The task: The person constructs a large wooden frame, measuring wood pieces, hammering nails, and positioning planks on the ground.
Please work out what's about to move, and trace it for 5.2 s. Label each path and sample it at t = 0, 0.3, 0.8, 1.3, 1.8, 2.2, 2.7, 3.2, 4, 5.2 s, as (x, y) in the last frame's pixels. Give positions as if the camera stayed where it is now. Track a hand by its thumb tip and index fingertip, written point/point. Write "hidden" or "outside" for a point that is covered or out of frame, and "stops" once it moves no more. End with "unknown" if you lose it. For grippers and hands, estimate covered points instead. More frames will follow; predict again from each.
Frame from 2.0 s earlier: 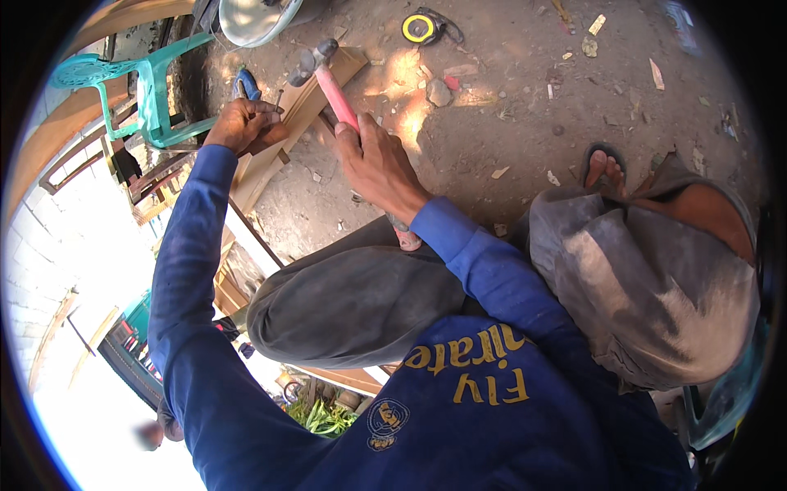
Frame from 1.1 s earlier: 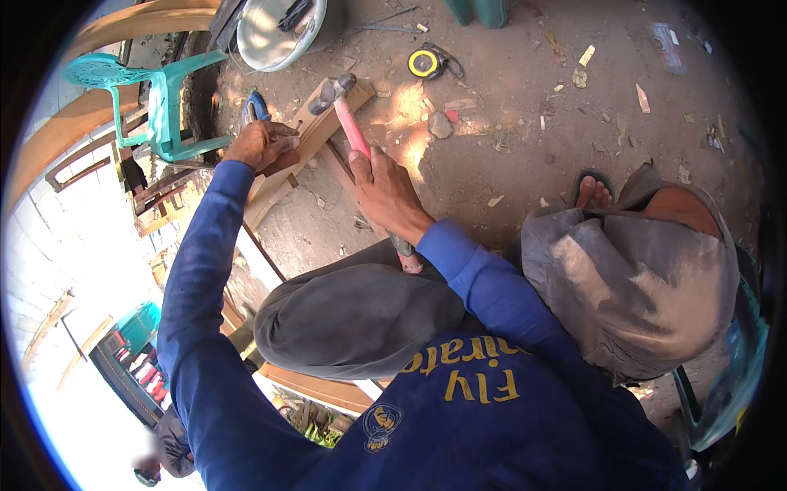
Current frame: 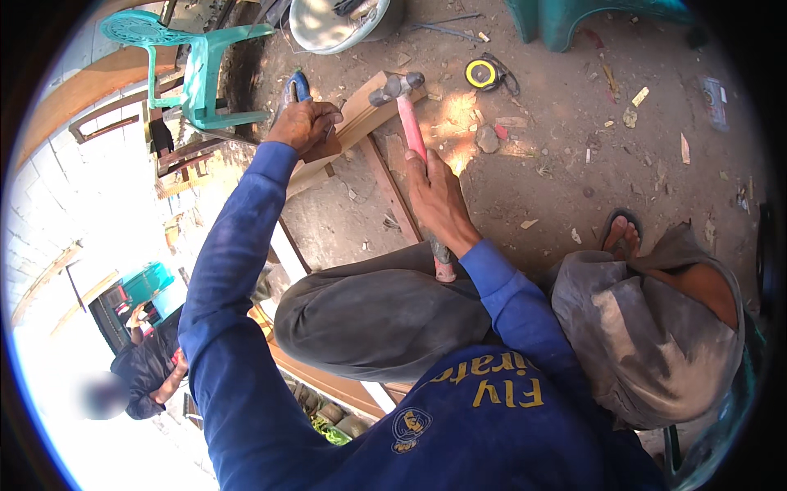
pink-handled hammer: (416, 145) (433, 119) (403, 142) (411, 137) (424, 134) (411, 144) (414, 123) (413, 109) (429, 126) (419, 123)
left hand: (337, 115)/(336, 114) (342, 120)/(340, 118) (334, 131)/(338, 129) (342, 118)/(336, 117) (327, 109)/(329, 108) (325, 112)/(327, 107) (333, 117)/(332, 113) (337, 119)/(337, 116) (342, 136)/(343, 131) (339, 128)/(338, 124)
right hand: (409, 154)/(416, 167) (424, 132)/(427, 150) (396, 151)/(408, 158) (404, 151)/(411, 154) (418, 140)/(423, 153) (404, 151)/(414, 156) (405, 136)/(416, 148) (408, 116)/(413, 126) (424, 130)/(439, 134) (402, 148)/(410, 156)

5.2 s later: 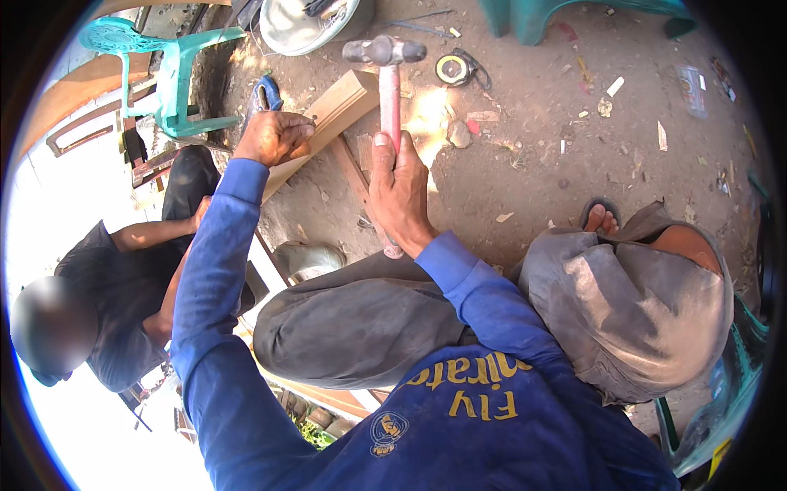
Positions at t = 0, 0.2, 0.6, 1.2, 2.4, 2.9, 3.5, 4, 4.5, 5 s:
pink-handled hammer: (390, 119) (377, 140) (399, 125) (375, 138) (383, 132) (395, 109) (373, 130) (360, 128) (368, 121) (379, 117)
small metal nail: (312, 120) (315, 119) (308, 115) (296, 110) (307, 118) (285, 127) (297, 107) stops
left hand: (309, 128)/(308, 124) (311, 125)/(309, 124) (315, 150)/(314, 145) (296, 117)/(293, 117) (304, 124)/(308, 123) (291, 116)/(291, 112) (292, 117)/(291, 110) (293, 121)/(295, 117) (303, 128)/(306, 122) (295, 116)/(294, 109)
right hand: (372, 145)/(381, 154) (366, 148)/(381, 156) (388, 131)/(396, 144) (371, 143)/(382, 150) (373, 140)/(389, 152) (386, 122)/(399, 129) (367, 139)/(382, 146) (355, 133)/(372, 142) (367, 131)/(382, 139) (373, 122)/(388, 125)

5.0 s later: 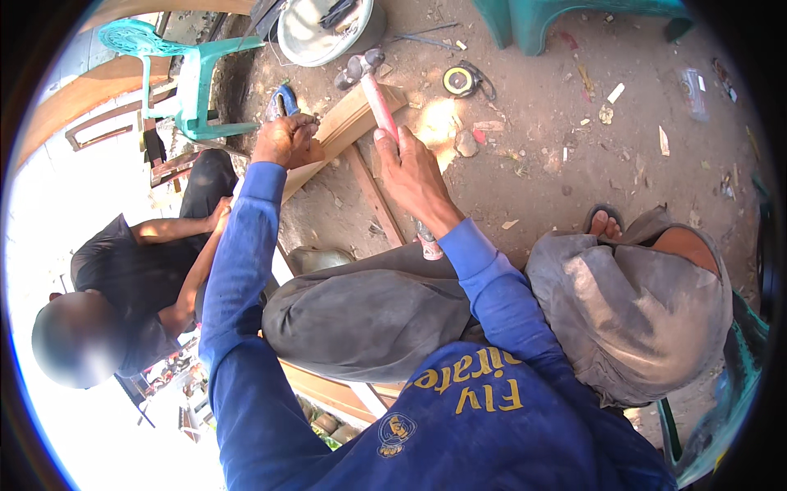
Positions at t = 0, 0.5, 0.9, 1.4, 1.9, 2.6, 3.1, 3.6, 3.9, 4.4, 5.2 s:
pink-handled hammer: (387, 128) (403, 125) (423, 120) (398, 130) (412, 129) (403, 143) (398, 147) (400, 135) (433, 117) (419, 125) (409, 139)
small metal nail: (316, 119) (327, 125) (328, 130) (323, 124) (321, 122) (317, 119) (318, 119) (328, 123) (329, 127) (321, 124) (307, 119)
left hand: (311, 126)/(310, 119) (319, 133)/(321, 126) (321, 138)/(323, 133) (320, 136)/(318, 129) (320, 141)/(319, 131) (319, 114)/(318, 110) (315, 127)/(314, 124) (323, 135)/(324, 128) (322, 136)/(323, 130) (322, 135)/(320, 130) (311, 110)/(308, 108)
right hand: (382, 133)/(396, 135) (389, 138)/(395, 150) (390, 143)/(394, 153) (389, 137)/(397, 148) (404, 134)/(408, 148) (395, 146)/(402, 157) (390, 150)/(399, 164) (392, 141)/(392, 154) (410, 129)/(406, 146) (410, 132)/(418, 142) (400, 146)/(407, 153)

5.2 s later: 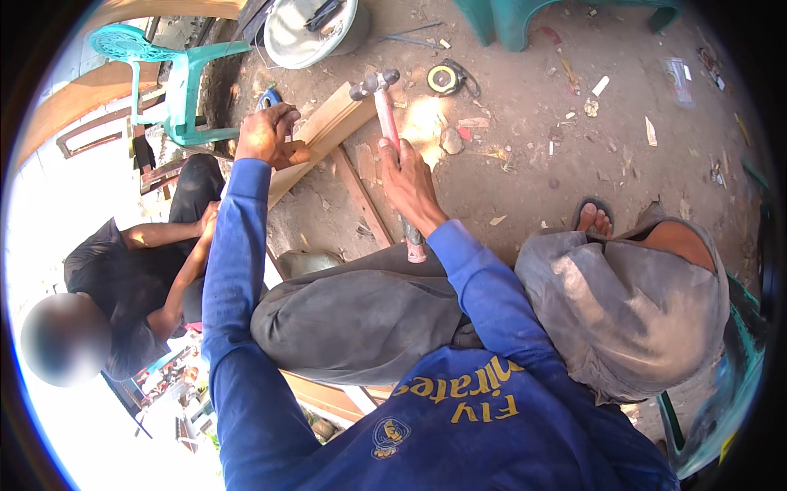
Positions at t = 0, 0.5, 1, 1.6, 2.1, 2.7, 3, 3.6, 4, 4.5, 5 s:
pink-handled hammer: (391, 137) (384, 141) (371, 127) (361, 121) (382, 73) (390, 111) (362, 131) (346, 143) (355, 137) (372, 113) (358, 128)
left hand: (294, 113)/(291, 110) (298, 126)/(294, 121) (300, 130)/(302, 125) (301, 131)/(299, 128) (306, 128)/(302, 123) (288, 154)/(291, 147) (291, 125)/(288, 120) (299, 130)/(294, 127) (299, 130)/(295, 127) (287, 121)/(288, 117) (297, 130)/(293, 123)
right hand: (382, 144)/(390, 152) (377, 145)/(385, 154) (363, 134)/(375, 148) (353, 117)/(368, 131) (359, 96)/(372, 113) (379, 111)/(387, 123) (356, 134)/(368, 143) (342, 141)/(359, 152) (345, 136)/(361, 143) (365, 116)/(377, 131) (351, 131)/(364, 143)

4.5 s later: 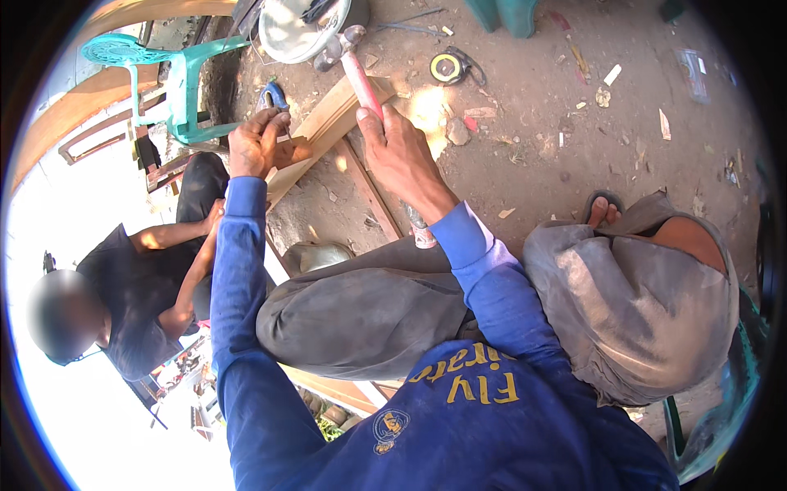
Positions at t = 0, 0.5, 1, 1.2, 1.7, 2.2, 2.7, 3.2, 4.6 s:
pink-handled hammer: (371, 108) (358, 124) (392, 91) (365, 145) (375, 126) (385, 115) (386, 123) (380, 127) (370, 120)
small metal nail: (285, 123) (300, 118) (305, 122) (305, 126) (283, 115) (260, 104) (236, 93) (299, 115) (309, 119)
left hand: (286, 118)/(287, 114) (298, 126)/(294, 119) (304, 131)/(301, 125) (307, 133)/(303, 125) (315, 131)/(310, 126) (309, 133)/(307, 130) (252, 94)/(255, 93) (298, 120)/(300, 117) (305, 130)/(305, 129)
right hand: (363, 112)/(378, 125) (350, 127)/(366, 137) (367, 113)/(377, 122) (360, 145)/(374, 152) (368, 134)/(383, 137) (379, 133)/(386, 122) (378, 132)/(397, 129) (371, 132)/(389, 138) (353, 142)/(365, 150)

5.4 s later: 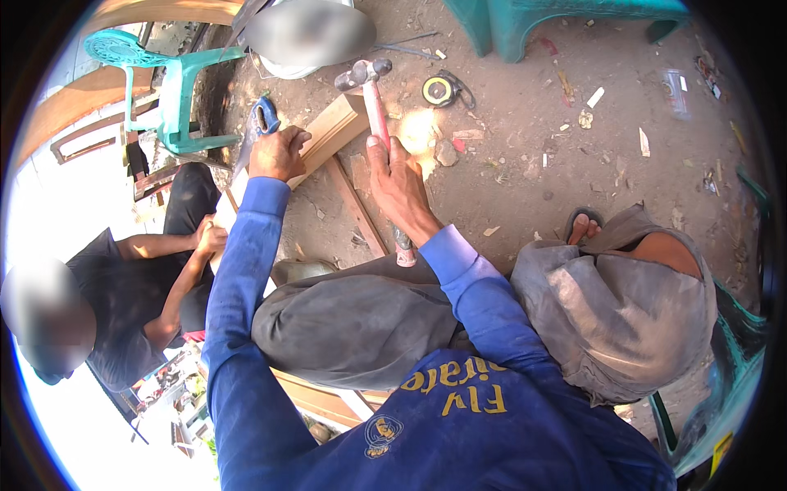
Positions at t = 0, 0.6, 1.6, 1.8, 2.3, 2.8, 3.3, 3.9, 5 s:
pink-handled hammer: (379, 133) (388, 139) (438, 172) (434, 166) (380, 136) (344, 158) (343, 160) (342, 168) (351, 143)
small metal nail: hidden hidden (376, 147) (377, 164) (262, 132) (264, 136) (268, 135) (276, 138) (273, 140)
left hand: (310, 136)/(304, 137) (310, 146)/(307, 144) (379, 154)/(377, 152) (371, 174)/(376, 161) (262, 143)/(267, 137) (264, 143)/(265, 136) (266, 140)/(267, 136) (274, 146)/(272, 144) (275, 145)/(274, 139)
right hand: (372, 142)/(385, 147) (381, 146)/(390, 156) (445, 193)/(451, 172) (434, 189)/(447, 174) (367, 159)/(383, 157) (342, 175)/(356, 177) (345, 178)/(352, 166) (345, 179)/(355, 193) (350, 158)/(358, 177)

